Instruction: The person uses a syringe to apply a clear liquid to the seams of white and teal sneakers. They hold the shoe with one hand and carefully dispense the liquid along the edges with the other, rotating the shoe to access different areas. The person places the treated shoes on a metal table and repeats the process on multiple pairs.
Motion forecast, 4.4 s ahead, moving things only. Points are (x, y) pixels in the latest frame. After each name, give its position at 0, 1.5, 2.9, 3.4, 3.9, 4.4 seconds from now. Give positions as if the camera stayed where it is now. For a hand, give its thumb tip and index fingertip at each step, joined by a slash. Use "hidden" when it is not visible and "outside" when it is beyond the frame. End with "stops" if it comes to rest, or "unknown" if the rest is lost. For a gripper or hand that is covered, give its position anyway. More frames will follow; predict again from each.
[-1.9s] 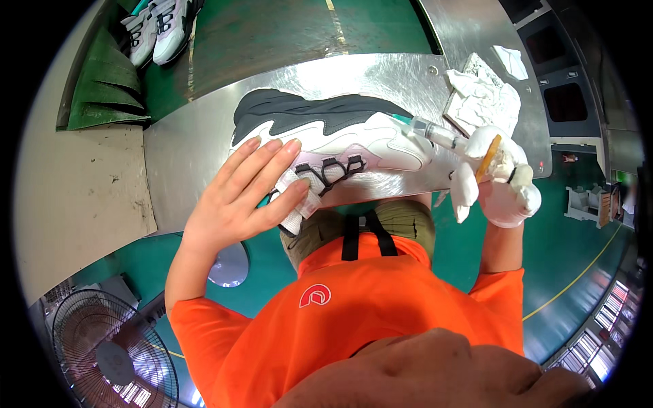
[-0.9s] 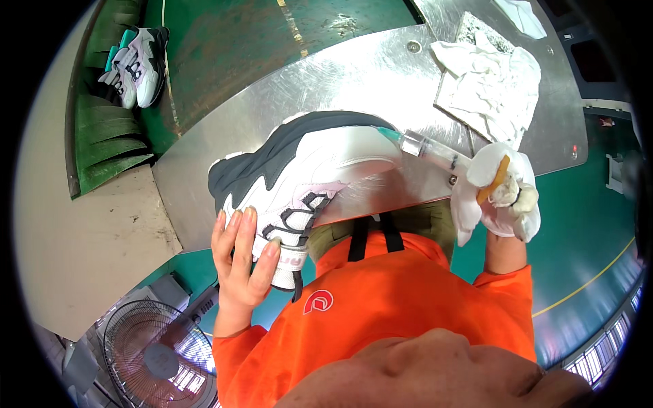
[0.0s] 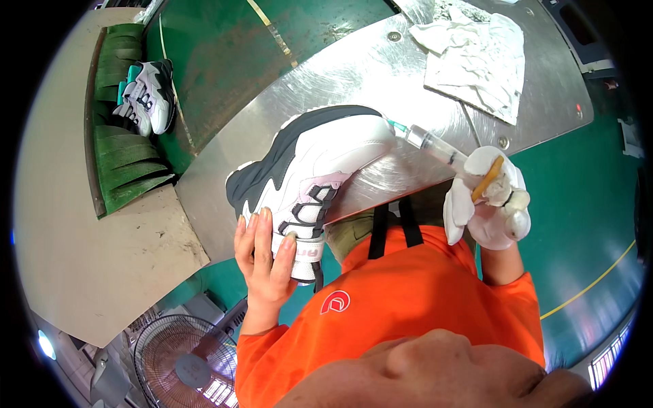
white, lilac and black sneaker with teal last: (304, 175) (279, 112) (227, 159) (239, 162) (251, 161) (241, 156)
clear syringe with teal tip and padded plunger: (456, 161) (403, 143) (184, 124) (207, 126) (236, 121) (245, 123)
left hand: (292, 242)/(290, 234) (201, 115)/(257, 58) (125, 143)/(142, 108) (140, 152)/(162, 124) (155, 150)/(176, 130) (155, 142)/(180, 124)
right hand: (518, 222)/(455, 161) (399, 212)/(393, 159) (238, 174)/(192, 131) (209, 139)/(222, 117) (272, 148)/(244, 127) (267, 147)/(262, 120)

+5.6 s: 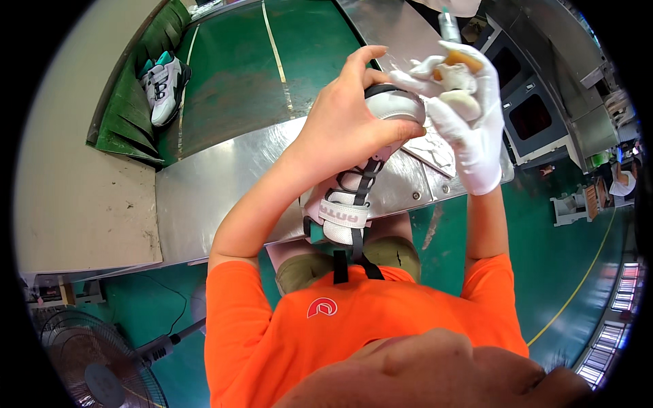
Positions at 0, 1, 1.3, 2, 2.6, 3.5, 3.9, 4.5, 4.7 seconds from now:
white, lilac and black sneaker with teal last: (359, 168) (246, 147) (252, 141) (253, 141) (247, 144) (247, 143) (248, 139) (257, 133) (247, 119)
clear syringe with teal tip and padded plunger: (453, 51) (441, 153) (446, 154) (443, 157) (293, 99) (293, 102) (299, 101) (386, 112) (418, 149)
left hand: (412, 130)/(379, 55) (193, 103)/(206, 92) (197, 103)/(215, 100) (199, 105)/(217, 103) (197, 103)/(215, 97) (198, 101)/(215, 99) (199, 101)/(215, 97) (198, 99)/(205, 96) (198, 79)/(201, 80)
right hand: (426, 104)/(445, 46) (426, 165)/(442, 146) (428, 166)/(445, 150) (427, 164)/(444, 148) (276, 118)/(287, 93) (276, 120)/(285, 94) (282, 120)/(291, 94) (358, 133)/(376, 108) (397, 164)/(415, 144)

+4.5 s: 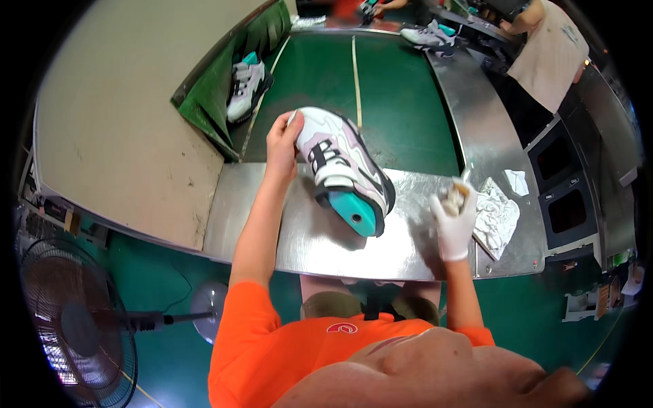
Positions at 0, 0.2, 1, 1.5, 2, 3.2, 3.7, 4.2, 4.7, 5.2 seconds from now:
white, lilac and black sneaker with teal last: (343, 168) (339, 152) (275, 93) (275, 100) stops
clear syringe with teal tip and padded plunger: (460, 189) (475, 228) (485, 233) (485, 236) (481, 240) (485, 250) (470, 241) (481, 243) (477, 254) (478, 264)
white, lilac and black sneaker with teal last: hidden hidden (381, 28) (381, 28) (412, 91) (394, 240) (391, 240) (389, 240) (383, 243) (386, 245)
left hand: (298, 114)/(303, 113) (305, 95)/(305, 96) (253, 109)/(230, 99) (378, 82)/(360, 72) (422, 71)/(404, 55) (351, 274)/(368, 274) (348, 276)/(367, 278) (350, 287)/(368, 285) (354, 292)/(375, 288) (356, 292)/(377, 289)
right hand: (432, 200)/(453, 182) (453, 236)/(474, 222) (462, 238)/(477, 226) (461, 243)/(482, 228) (451, 257)/(472, 244) (515, 274)/(486, 250) (501, 253)/(468, 241) (517, 255)/(477, 246) (509, 275)/(471, 256) (509, 291)/(472, 265)

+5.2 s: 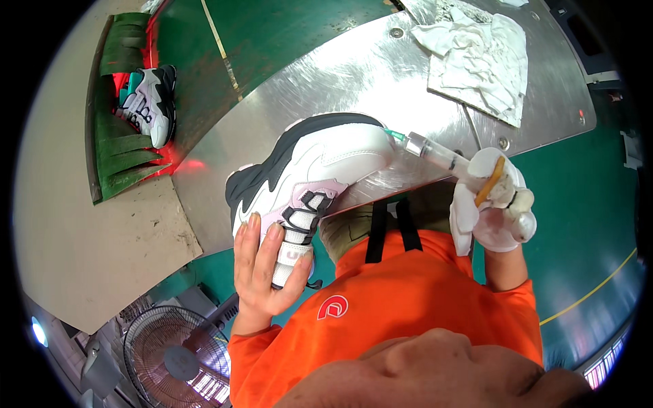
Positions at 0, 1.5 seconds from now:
clear syringe with teal tip and padded plunger: (459, 166) (410, 155)
white, lilac and black sneaker with teal last: (304, 184) (286, 136)
left hand: (302, 252)/(308, 252) (255, 202)/(247, 155)
right hand: (528, 226)/(456, 162) (398, 235)/(400, 173)

